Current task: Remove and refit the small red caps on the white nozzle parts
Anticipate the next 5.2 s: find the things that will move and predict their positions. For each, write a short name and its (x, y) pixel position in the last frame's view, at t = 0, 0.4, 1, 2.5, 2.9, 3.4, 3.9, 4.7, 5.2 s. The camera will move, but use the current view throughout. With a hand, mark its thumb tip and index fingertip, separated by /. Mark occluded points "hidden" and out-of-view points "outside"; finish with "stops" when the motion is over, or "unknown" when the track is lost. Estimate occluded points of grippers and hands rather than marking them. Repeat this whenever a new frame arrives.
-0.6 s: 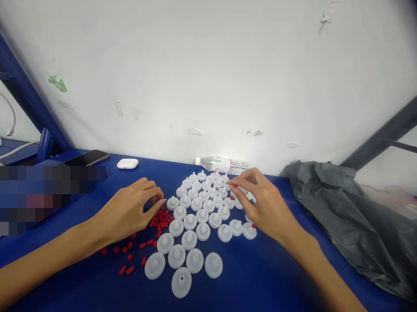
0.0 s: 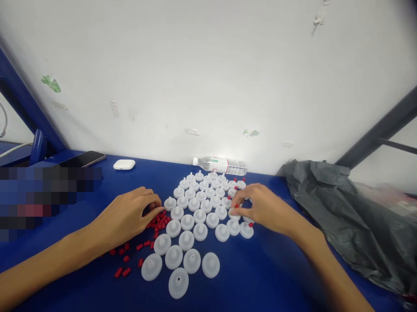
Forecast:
small red cap: (235, 200) (238, 209) stops
white plastic nozzle part: hidden hidden (229, 186) (184, 233) (215, 197) (228, 192) (230, 193) (230, 193) hidden
small red cap: hidden hidden hidden (172, 230) (212, 186) hidden hidden hidden hidden
left hand: (164, 207)/(161, 209) (163, 206)/(160, 210) (162, 201)/(167, 199) (164, 229)/(175, 236) (162, 205)/(170, 203) (161, 202)/(159, 207) (161, 205)/(159, 212) (160, 209)/(155, 218) (164, 209)/(160, 216)
right hand: (230, 209)/(233, 210) (235, 185)/(227, 183) (229, 192)/(227, 183) (188, 242)/(187, 249) (223, 201)/(209, 193) (231, 189)/(223, 180) (230, 190)/(222, 183) (233, 191)/(233, 196) (234, 225)/(236, 225)

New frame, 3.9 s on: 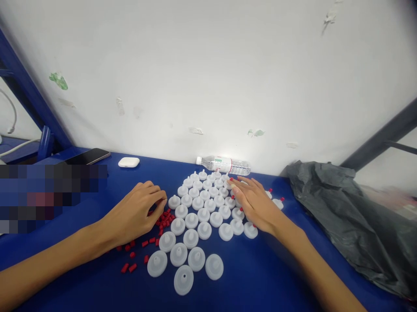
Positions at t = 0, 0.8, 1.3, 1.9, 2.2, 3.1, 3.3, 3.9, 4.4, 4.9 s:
white plastic nozzle part: (237, 226) (237, 226) (236, 225) (235, 190) (224, 199) (214, 206) (209, 215) (194, 231) (193, 230) (189, 223)
left hand: (166, 203)/(163, 210) (165, 207)/(160, 216) (168, 207)/(164, 214) (168, 210)/(163, 216) (167, 210)/(163, 215) (168, 206)/(168, 209) (172, 211)/(176, 207) (177, 232)/(188, 228) (179, 232)/(187, 229) (175, 226)/(186, 222)
right hand: (234, 190)/(226, 183) (238, 191)/(237, 195) (238, 225)/(240, 225) (234, 192)/(232, 190) (223, 204)/(223, 193) (212, 215)/(212, 202) (204, 223)/(205, 206) (187, 244)/(188, 223) (191, 239)/(190, 224) (200, 225)/(188, 218)

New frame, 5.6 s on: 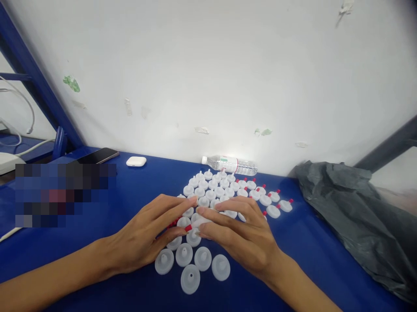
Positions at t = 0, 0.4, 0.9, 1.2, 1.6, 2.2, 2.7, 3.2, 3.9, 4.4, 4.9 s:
white plastic nozzle part: (201, 224) (196, 230) (194, 234) (193, 234) (194, 234) (203, 220) (258, 196) hidden hidden hidden hidden
small red cap: (188, 228) (186, 237) (186, 245) (186, 246) (186, 246) (200, 233) (261, 189) hidden hidden hidden hidden
white plastic nozzle part: (231, 212) (231, 212) (231, 212) (231, 212) (231, 212) (231, 212) (231, 212) (231, 212) (230, 211) (234, 197) (213, 220)
left hand: (180, 229)/(195, 205) (177, 238)/(200, 215) (175, 242)/(195, 216) (175, 243)/(195, 219) (172, 241)/(195, 220) (177, 233)/(193, 209) (169, 205)/(184, 203) (172, 201)/(176, 203) (164, 206)/(163, 214) (172, 203)/(167, 211) (182, 209)/(184, 205)
right hand: (210, 226)/(202, 227) (208, 233)/(203, 235) (205, 234)/(198, 234) (213, 241)/(197, 238) (211, 246)/(198, 244) (213, 221)/(202, 222) (263, 190)/(265, 192) (249, 189)/(249, 191) (232, 207)/(231, 204) (238, 200)/(235, 198) (204, 230)/(208, 210)

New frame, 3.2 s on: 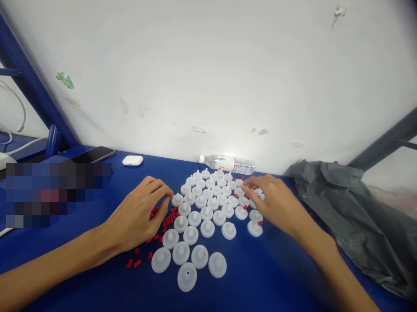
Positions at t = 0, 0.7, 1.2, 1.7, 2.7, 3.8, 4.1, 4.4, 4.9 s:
white plastic nozzle part: (227, 211) (227, 210) (231, 196) (210, 219) (193, 227) (199, 228) (230, 206) (228, 209) hidden
small red cap: hidden hidden hidden hidden (190, 238) hidden hidden (234, 204) hidden
left hand: (169, 200)/(173, 202) (161, 205)/(160, 213) (169, 202)/(164, 210) (179, 208)/(181, 204) (188, 237)/(193, 215) (171, 236)/(189, 216) (166, 202)/(159, 210) (164, 206)/(158, 217) (166, 206)/(159, 215)
right hand: (246, 188)/(246, 190) (229, 206)/(228, 203) (235, 199)/(232, 197) (201, 229)/(205, 208) (195, 237)/(194, 229) (204, 236)/(195, 232) (227, 201)/(230, 201) (225, 206)/(229, 208) (223, 213)/(223, 215)

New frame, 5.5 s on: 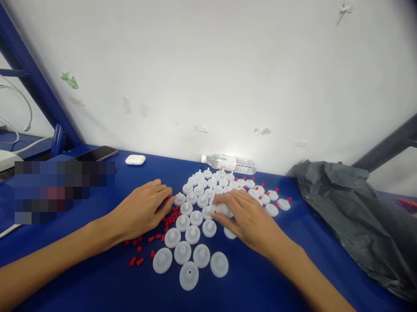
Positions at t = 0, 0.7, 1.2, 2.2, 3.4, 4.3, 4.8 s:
white plastic nozzle part: (222, 211) (210, 227) (208, 230) (194, 229) (193, 233) (196, 219) (191, 215)
small red cap: hidden hidden (193, 227) (186, 222) hidden hidden hidden
left hand: (174, 200)/(165, 209) (180, 215)/(192, 209) (185, 229)/(199, 225) (182, 224)/(189, 231) (177, 230)/(177, 247) (179, 215)/(178, 231) (180, 218)/(179, 235)
right hand: (214, 215)/(215, 206) (192, 239)/(212, 231) (191, 241)/(209, 233) (189, 240)/(199, 234) (197, 242)/(197, 253) (196, 229)/(190, 211) (197, 228)/(186, 215)

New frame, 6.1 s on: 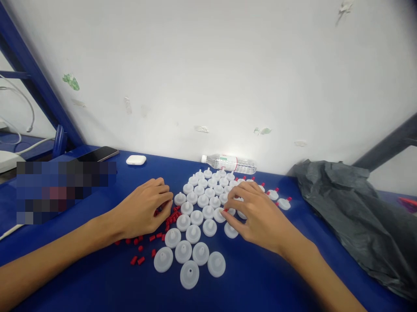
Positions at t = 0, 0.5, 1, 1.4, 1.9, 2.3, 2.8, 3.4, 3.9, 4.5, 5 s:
white plastic nozzle part: (231, 231) (231, 231) (231, 229) (226, 216) (208, 217) (201, 220) (196, 228) (195, 217) (228, 222) (228, 234) (228, 234)
small red cap: hidden hidden hidden hidden hidden hidden (186, 222) (189, 215) (229, 213) (232, 229) (232, 229)
left hand: (171, 204)/(163, 213) (173, 202)/(175, 202) (173, 202)/(181, 197) (177, 206)/(184, 201) (181, 216)/(192, 210) (179, 225)/(194, 218) (181, 224)/(193, 222) (183, 218)/(191, 217) (175, 196)/(178, 193) (174, 205)/(177, 206) (176, 210)/(179, 214)
right hand: (224, 211)/(226, 214) (225, 212)/(226, 209) (226, 233)/(240, 226) (229, 224)/(227, 210) (207, 225)/(203, 207) (198, 231)/(201, 210) (195, 238)/(193, 216) (209, 223)/(196, 214) (227, 214)/(235, 220) (230, 196)/(225, 188) (233, 194)/(225, 186)

